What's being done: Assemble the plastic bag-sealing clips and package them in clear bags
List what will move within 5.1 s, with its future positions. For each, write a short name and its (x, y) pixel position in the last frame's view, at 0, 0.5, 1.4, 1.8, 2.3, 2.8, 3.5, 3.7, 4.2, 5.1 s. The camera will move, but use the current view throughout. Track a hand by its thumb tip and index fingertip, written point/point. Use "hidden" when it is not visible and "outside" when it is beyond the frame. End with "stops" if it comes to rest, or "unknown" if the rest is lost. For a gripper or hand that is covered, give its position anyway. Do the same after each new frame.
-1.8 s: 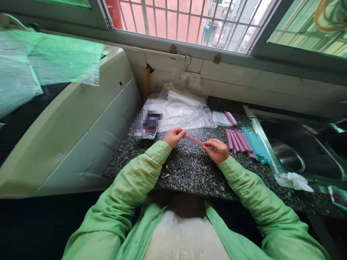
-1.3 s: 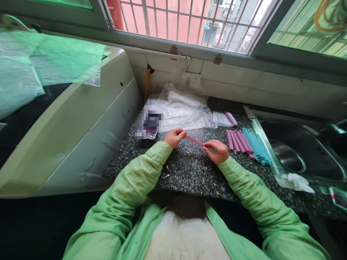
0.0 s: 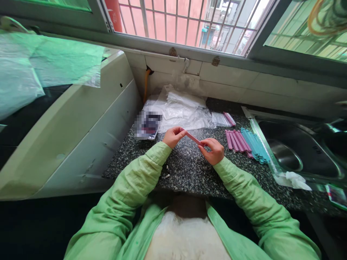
pink sealing clip: (193, 139) (189, 141) (190, 142) (190, 142) (190, 141) (190, 140) (191, 140) (192, 140) (194, 141) (217, 138)
left hand: (190, 131)/(184, 135) (192, 138)/(187, 139) (193, 139)/(188, 141) (193, 139)/(188, 141) (193, 137)/(187, 139) (188, 131)/(183, 135) (186, 132)/(182, 136) (187, 133)/(183, 137) (190, 133)/(186, 135) (212, 130)/(210, 130)
right hand: (199, 145)/(199, 144) (191, 145)/(190, 146) (191, 146)/(192, 147) (192, 146)/(192, 147) (191, 145)/(192, 145) (192, 147)/(192, 144) (196, 147)/(196, 146) (198, 147)/(198, 146) (199, 148)/(201, 148) (220, 146)/(220, 146)

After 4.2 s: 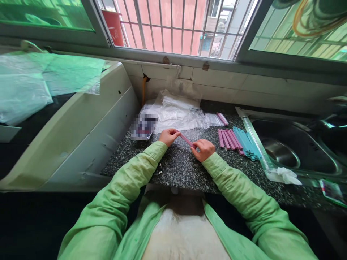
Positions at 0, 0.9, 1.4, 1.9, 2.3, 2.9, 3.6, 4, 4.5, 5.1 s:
pink sealing clip: (186, 140) (207, 137) (221, 138) (226, 140) stops
left hand: (182, 133)/(179, 135) (203, 129)/(201, 129) (217, 129)/(215, 129) (224, 129)/(222, 130) (223, 130)/(221, 130) (224, 130)/(222, 130) (224, 128)/(221, 128) (219, 116)/(217, 116) (217, 114)/(219, 112) (217, 114)/(218, 113)
right hand: (191, 146)/(193, 147) (211, 144)/(212, 144) (223, 145)/(223, 143) (228, 145)/(228, 142) (227, 145)/(228, 143) (226, 145)/(228, 144) (227, 145)/(229, 143) (230, 128)/(233, 127) (223, 121)/(226, 122) (226, 121)/(226, 121)

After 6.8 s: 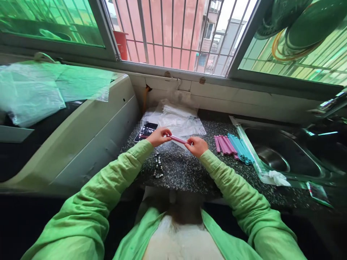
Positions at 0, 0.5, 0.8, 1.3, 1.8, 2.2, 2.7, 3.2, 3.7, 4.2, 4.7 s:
pink sealing clip: (178, 139) (179, 144) (181, 143) (180, 144) (180, 144) (181, 145) (181, 143) (188, 138) (190, 137) (186, 141) (182, 142)
small clear plastic bag: (178, 144) (176, 144) (178, 141) (175, 141) (172, 140) (172, 139) (172, 137) (177, 138) (175, 141) (173, 146) (171, 147)
left hand: (171, 139)/(171, 137) (174, 141)/(171, 140) (178, 138)/(174, 139) (177, 139)/(172, 141) (176, 138)/(172, 141) (177, 139)/(173, 142) (178, 138)/(174, 143) (180, 151)/(175, 153) (178, 154)/(174, 157) (179, 150)/(174, 153) (179, 143)/(175, 145)

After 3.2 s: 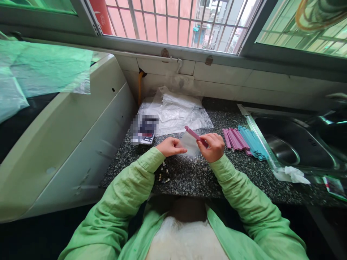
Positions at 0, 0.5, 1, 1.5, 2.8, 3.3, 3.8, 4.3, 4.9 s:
pink sealing clip: (195, 135) (197, 134) (193, 138) (189, 140) (185, 145) stops
small clear plastic bag: (190, 145) (188, 151) (183, 154) (182, 156) (179, 159) stops
left hand: (188, 152)/(181, 152) (186, 156)/(181, 158) (185, 150)/(179, 153) (186, 142)/(181, 143) (183, 133)/(175, 142) (183, 134)/(176, 143) (182, 134)/(175, 142) (183, 132)/(177, 142) (183, 131)/(177, 140)
right hand: (198, 139)/(198, 139) (200, 138)/(201, 138) (195, 142)/(196, 142) (193, 145)/(194, 144) (186, 149)/(190, 148) (187, 148)/(191, 151) stops

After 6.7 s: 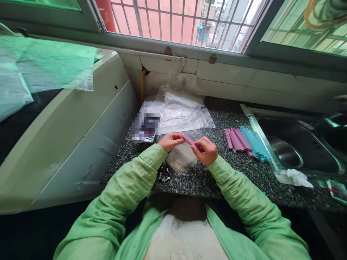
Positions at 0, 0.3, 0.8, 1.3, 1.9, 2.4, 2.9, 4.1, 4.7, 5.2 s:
pink sealing clip: (188, 139) (188, 139) (189, 138) (193, 138) (200, 138) (205, 137) (206, 138) (207, 136) stops
small clear plastic bag: (182, 157) (182, 157) (182, 156) (182, 155) (183, 151) (183, 149) (182, 147) stops
left hand: (187, 140)/(187, 140) (187, 140)/(186, 140) (187, 139)/(186, 139) (186, 138)/(183, 139) (185, 135)/(182, 137) (182, 134)/(178, 135) (181, 132)/(176, 133) stops
right hand: (192, 146)/(194, 146) (192, 146)/(194, 146) (193, 144)/(194, 144) (196, 143)/(197, 142) (201, 141)/(201, 140) (204, 139)/(205, 141) (206, 138)/(208, 142) (208, 137)/(209, 138) (200, 140)/(201, 139) (201, 139)/(200, 137)

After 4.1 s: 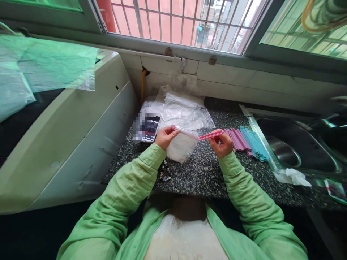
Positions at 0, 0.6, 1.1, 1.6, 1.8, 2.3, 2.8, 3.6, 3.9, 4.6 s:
small clear plastic bag: (182, 145) (183, 146) (182, 145) (183, 145) (183, 145) (183, 146) (184, 147) (188, 144) (194, 127) (206, 93)
left hand: (182, 131)/(175, 132) (183, 131)/(176, 133) (181, 131)/(175, 131) (181, 130)/(175, 131) (181, 131)/(176, 131) (182, 131)/(177, 132) (183, 132)/(180, 133) (192, 134)/(186, 135) (197, 115)/(191, 117) (206, 77)/(200, 82)
right hand: (208, 137)/(209, 138) (200, 140)/(201, 139) (201, 139)/(200, 137) (202, 139)/(202, 136) (201, 139)/(200, 136) (199, 140)/(200, 137) (200, 140)/(200, 138) (201, 137)/(202, 136) (204, 137)/(205, 137) (210, 135)/(209, 135)

